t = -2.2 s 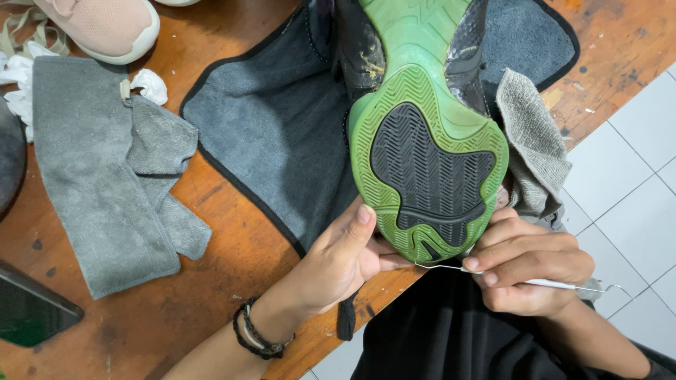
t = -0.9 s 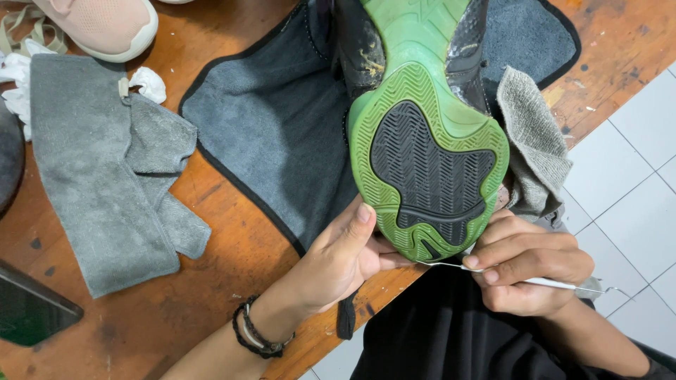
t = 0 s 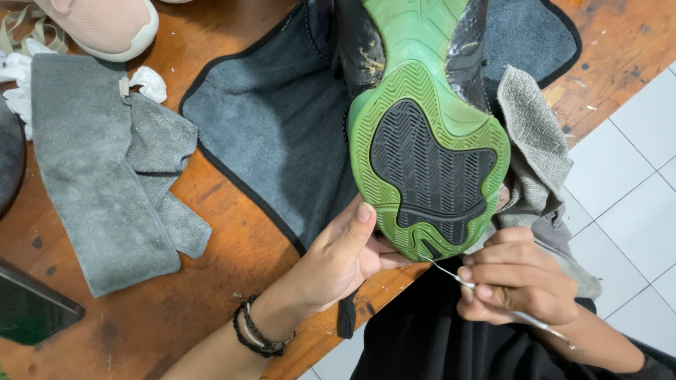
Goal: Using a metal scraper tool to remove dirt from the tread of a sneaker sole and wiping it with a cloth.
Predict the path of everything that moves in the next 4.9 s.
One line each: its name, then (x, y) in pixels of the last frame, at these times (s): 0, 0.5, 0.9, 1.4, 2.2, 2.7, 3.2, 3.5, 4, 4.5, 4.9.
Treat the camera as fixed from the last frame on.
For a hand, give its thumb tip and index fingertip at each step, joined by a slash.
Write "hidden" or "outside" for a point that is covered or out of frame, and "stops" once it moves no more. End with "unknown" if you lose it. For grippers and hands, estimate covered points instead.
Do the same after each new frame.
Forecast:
white-handled metal scraper pick: (501, 303) (500, 309) (512, 302) (502, 306) (523, 297) (518, 298) (523, 296) (547, 294) (630, 235) (640, 253) (591, 305)
right hand: (463, 287)/(476, 291) (447, 280)/(470, 291) (456, 281)/(480, 292) (448, 278)/(476, 291) (473, 284)/(499, 291) (463, 279)/(492, 288) (466, 279)/(493, 287) (484, 284)/(518, 291) (591, 203)/(623, 212) (577, 215)/(613, 223) (555, 293)/(565, 282)

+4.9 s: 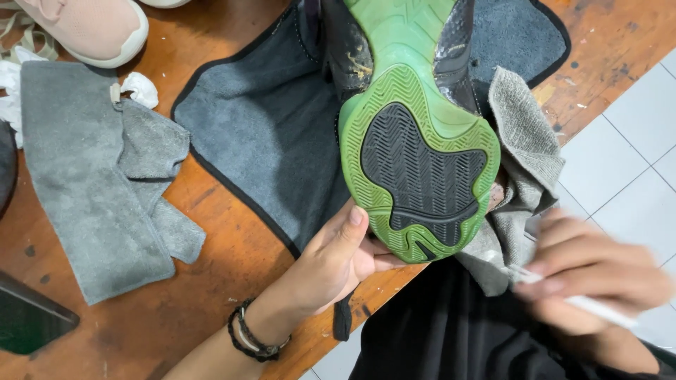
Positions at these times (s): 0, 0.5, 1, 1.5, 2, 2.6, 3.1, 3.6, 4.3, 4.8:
white-handled metal scraper pick: (583, 303) (507, 298) (504, 300) (509, 295) (503, 301) (507, 299) (509, 296) (505, 301) (579, 265) (563, 268)
right hand: (547, 291)/(557, 280) (457, 293)/(473, 289) (456, 289)/(471, 288) (454, 286)/(470, 283) (452, 284)/(469, 287) (458, 287)/(473, 285) (456, 288)/(469, 283) (458, 289)/(473, 288) (527, 258)/(524, 255) (505, 256)/(517, 249)

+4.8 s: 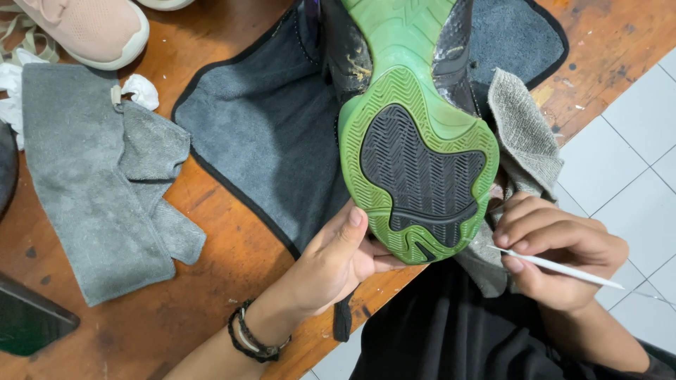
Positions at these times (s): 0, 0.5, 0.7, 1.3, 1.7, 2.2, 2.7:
white-handled metal scraper pick: (562, 269) (510, 300) (506, 297) (515, 294) (611, 266) (640, 206) (656, 155)
right hand: (504, 257)/(517, 250) (452, 285)/(464, 273) (448, 286)/(457, 272) (454, 280)/(463, 267) (545, 262)/(544, 247) (576, 172)/(596, 174) (525, 216)/(626, 142)

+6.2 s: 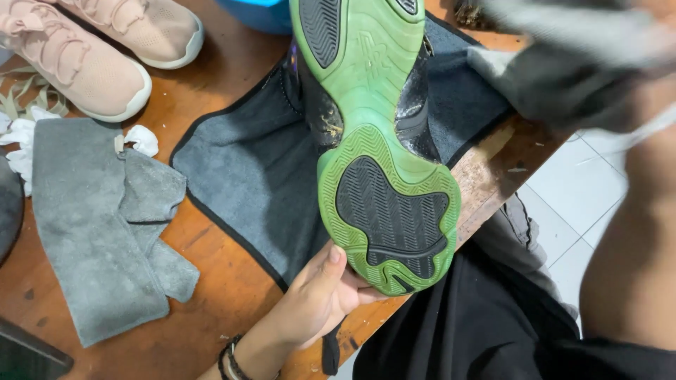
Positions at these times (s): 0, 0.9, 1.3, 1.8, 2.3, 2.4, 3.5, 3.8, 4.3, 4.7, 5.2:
black sneaker with green sole: (372, 132) (377, 143) (384, 145) (383, 146) (384, 145) (385, 145) (388, 139) stops
white-handled metal scraper pick: (650, 127) (546, 267) (551, 291) (513, 298) (554, 274) (552, 273) (488, 256) (479, 258) (469, 255) (464, 261) (468, 254)
light gray terry cloth: (576, 58) (537, 93) stops
right hand: (608, 103)/(612, 60) (509, 276)/(515, 253) (507, 290)/(503, 267) (474, 288)/(469, 271) (524, 285)/(509, 271) (524, 281)/(524, 265) (462, 255)/(468, 247) (468, 259)/(466, 245) (450, 258)/(452, 247) (454, 263)/(453, 249) (452, 257)/(453, 247)

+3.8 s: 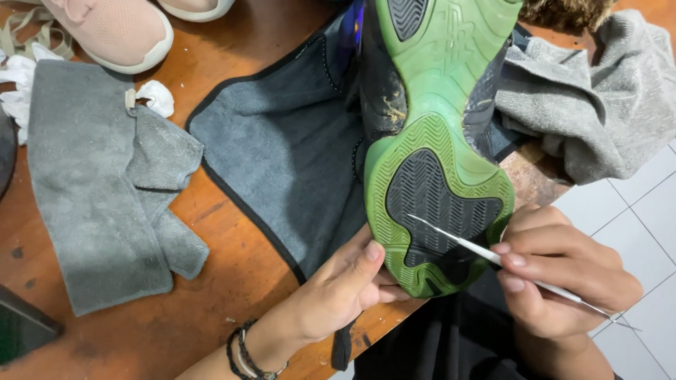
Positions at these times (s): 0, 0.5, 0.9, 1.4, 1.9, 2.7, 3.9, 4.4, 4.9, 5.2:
white-handled metal scraper pick: (521, 271) (508, 266) (503, 272) (507, 266) (495, 278) (496, 276) (511, 289) (508, 282) (508, 278) (503, 280)
right hand: (507, 271)/(507, 255) (486, 267)/(491, 256) (490, 273)/(491, 258) (488, 266)/(491, 256) (479, 278)/(479, 269) (477, 276)/(476, 270) (489, 289)/(493, 273) (490, 279)/(491, 263) (487, 275)/(489, 260) (485, 281)/(485, 265)

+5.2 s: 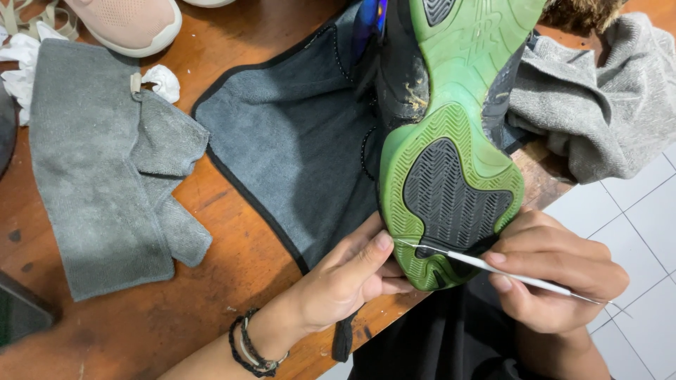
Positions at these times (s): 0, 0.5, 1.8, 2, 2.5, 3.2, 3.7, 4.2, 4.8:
black sneaker with green sole: (451, 122) (451, 122) (428, 119) (428, 119) (423, 111) (420, 112) (424, 115) stops
white-handled metal scraper pick: (510, 273) (521, 271) (612, 283) (604, 282) (632, 309) (662, 283) (615, 255) (595, 251) (590, 242)
right hand: (492, 275)/(493, 258) (511, 273)/(504, 255) (593, 276)/(584, 258) (586, 270)/(577, 256) (614, 306)/(597, 286) (653, 296)/(633, 275) (607, 254)/(643, 258) (582, 248)/(619, 253) (590, 243)/(615, 244)

